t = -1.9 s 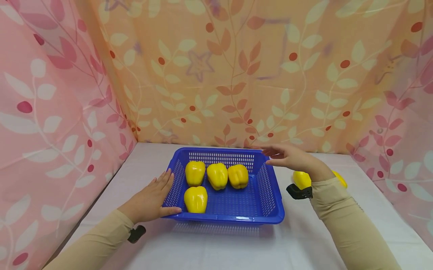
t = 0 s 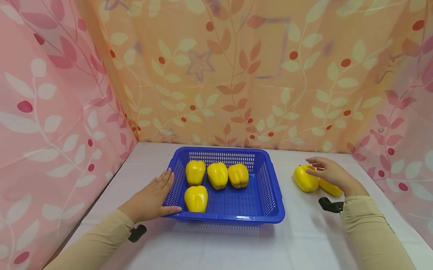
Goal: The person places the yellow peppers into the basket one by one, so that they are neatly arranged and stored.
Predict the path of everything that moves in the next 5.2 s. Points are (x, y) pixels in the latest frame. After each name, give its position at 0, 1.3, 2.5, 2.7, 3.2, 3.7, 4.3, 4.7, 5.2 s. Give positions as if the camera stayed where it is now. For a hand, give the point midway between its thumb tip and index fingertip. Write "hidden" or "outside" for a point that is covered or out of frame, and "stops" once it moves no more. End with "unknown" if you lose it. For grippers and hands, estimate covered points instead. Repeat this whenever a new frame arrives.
yellow bell pepper: (306, 178) (304, 181) (303, 183) (303, 183) (303, 183) (302, 185) (302, 181) (304, 173) (298, 164)
right hand: (306, 167) (305, 174) (305, 181) (305, 181) (305, 182) (305, 183) (306, 180) (308, 173) (301, 164)

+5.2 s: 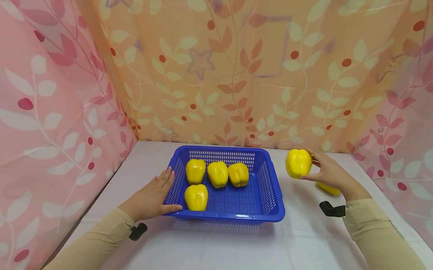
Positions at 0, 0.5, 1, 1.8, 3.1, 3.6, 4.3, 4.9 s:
yellow bell pepper: (298, 164) (285, 157) (268, 153) (246, 162) (222, 180) (221, 187) (222, 193) (223, 197)
right hand: (301, 163) (288, 156) (272, 153) (249, 160) (223, 179) (222, 185) (222, 190) (222, 196)

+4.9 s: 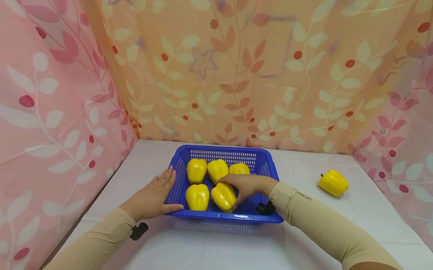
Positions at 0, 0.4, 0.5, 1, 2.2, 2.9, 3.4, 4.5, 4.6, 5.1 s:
right hand: (223, 196) (225, 197) (225, 197) (224, 197) (224, 191) (234, 179) (249, 170) (290, 163) (294, 163) (309, 164)

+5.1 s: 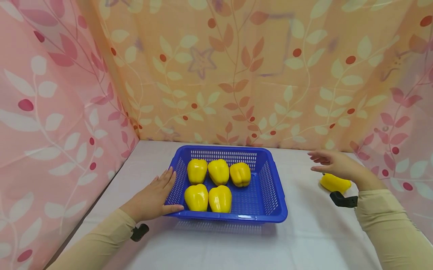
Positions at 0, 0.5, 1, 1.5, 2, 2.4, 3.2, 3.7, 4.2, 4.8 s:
yellow bell pepper: (336, 183) (336, 183) (336, 183) (336, 183) (335, 182) (330, 182) (329, 182) (329, 183) (326, 183) (315, 173)
right hand: (310, 163) (320, 167) (328, 171) (332, 177) (334, 180) (334, 182) (332, 183) (330, 184) (328, 183) (318, 173)

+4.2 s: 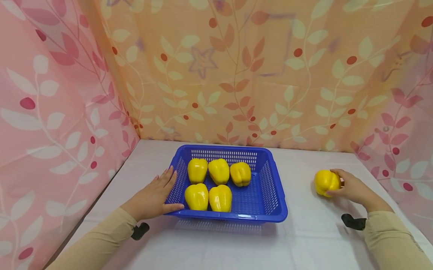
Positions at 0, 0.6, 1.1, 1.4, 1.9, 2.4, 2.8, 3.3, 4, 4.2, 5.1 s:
yellow bell pepper: (327, 183) (316, 173) (302, 169) (294, 168) (279, 169) (263, 171) (254, 175) (246, 179) (240, 187) (239, 189) (239, 197)
right hand: (328, 183) (318, 173) (304, 168) (296, 167) (280, 168) (264, 171) (254, 175) (245, 179) (239, 186) (239, 188) (238, 197)

